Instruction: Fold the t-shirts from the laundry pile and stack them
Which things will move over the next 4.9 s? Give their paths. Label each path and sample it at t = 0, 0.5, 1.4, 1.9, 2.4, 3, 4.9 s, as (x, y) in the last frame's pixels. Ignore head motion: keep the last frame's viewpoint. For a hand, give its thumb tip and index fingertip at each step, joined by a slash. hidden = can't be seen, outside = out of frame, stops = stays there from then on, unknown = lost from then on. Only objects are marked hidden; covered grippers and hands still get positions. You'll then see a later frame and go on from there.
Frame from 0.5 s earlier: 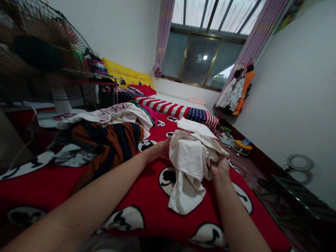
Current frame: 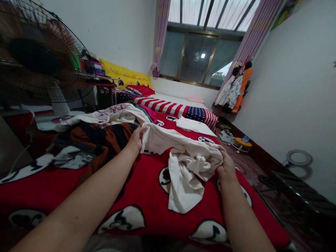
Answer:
white t-shirt with blue print: (187, 157) (188, 162) (175, 155) (171, 155) (186, 163) (189, 174) (190, 165)
left hand: (148, 126)/(147, 122) (172, 145)/(173, 142) unknown

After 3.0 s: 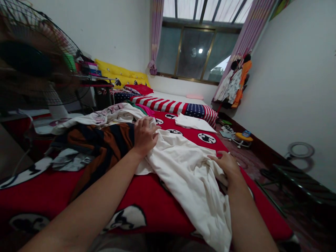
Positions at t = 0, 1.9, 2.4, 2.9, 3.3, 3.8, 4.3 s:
white t-shirt with blue print: (189, 172) (189, 162) (182, 158) (177, 155) (176, 158) (186, 151) (186, 155)
left hand: (157, 133)/(160, 128) (178, 146)/(176, 134) unknown
right hand: (208, 156)/(215, 155) (248, 133)/(251, 132) unknown

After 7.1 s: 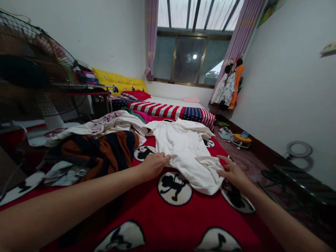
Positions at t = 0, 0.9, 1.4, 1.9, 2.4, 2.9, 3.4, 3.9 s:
white t-shirt with blue print: (186, 150) (179, 159) (184, 154) (183, 165) (183, 159) (180, 162) (185, 164) (183, 161)
left hand: (161, 165)/(169, 161) (137, 187)/(148, 175) (126, 151)/(140, 154) (127, 190)/(131, 186) (151, 137)/(150, 137) (150, 124)/(149, 115) (165, 130)/(166, 129) (171, 139)/(168, 134)
right hand: (217, 169)/(217, 158) (223, 169)/(225, 159) (245, 165)/(240, 160) (243, 193)/(244, 192) (168, 176)/(165, 179) (169, 175)/(167, 177) (169, 176)/(167, 176) (173, 172)/(169, 166)

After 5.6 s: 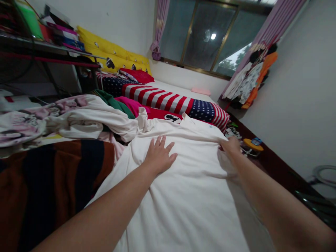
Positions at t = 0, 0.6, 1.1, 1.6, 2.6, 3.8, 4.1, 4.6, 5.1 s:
white t-shirt with blue print: (186, 175) (174, 178) (173, 177) (171, 177) (172, 179) (170, 179) (170, 182) (168, 182) (167, 189)
left hand: (177, 153)/(174, 143) (172, 145)/(170, 141) (166, 127)/(166, 126) (163, 121)/(167, 118) (168, 116)/(167, 115) (167, 126)/(165, 124) (175, 138)/(171, 129) (139, 163)/(141, 157) (116, 198)/(101, 195)

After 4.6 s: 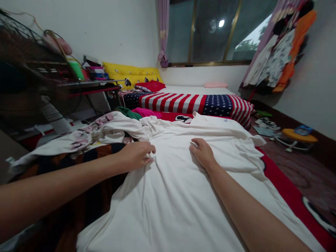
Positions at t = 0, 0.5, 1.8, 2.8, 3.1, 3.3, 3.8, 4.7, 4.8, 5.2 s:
white t-shirt with blue print: (178, 175) (176, 180) (176, 175) (210, 159) (203, 173) (203, 171) (206, 167) (205, 163) stops
left hand: (152, 159)/(154, 155) (137, 185)/(127, 183) (117, 217)/(121, 208) (200, 171)/(210, 168) (194, 164)/(188, 146) (193, 167)/(190, 151) stops
right hand: (192, 146)/(191, 141) (192, 147)/(190, 143) (180, 130)/(181, 129) unknown

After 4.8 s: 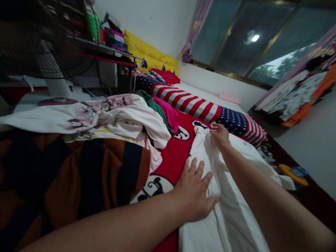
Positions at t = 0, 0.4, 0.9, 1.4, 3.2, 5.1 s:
white t-shirt with blue print: (226, 193) (227, 194) (223, 195) (226, 220) outside (210, 240)
right hand: (210, 131)/(210, 126) (194, 130)/(196, 127) (196, 125)/(198, 121) (206, 148)/(204, 141) unknown

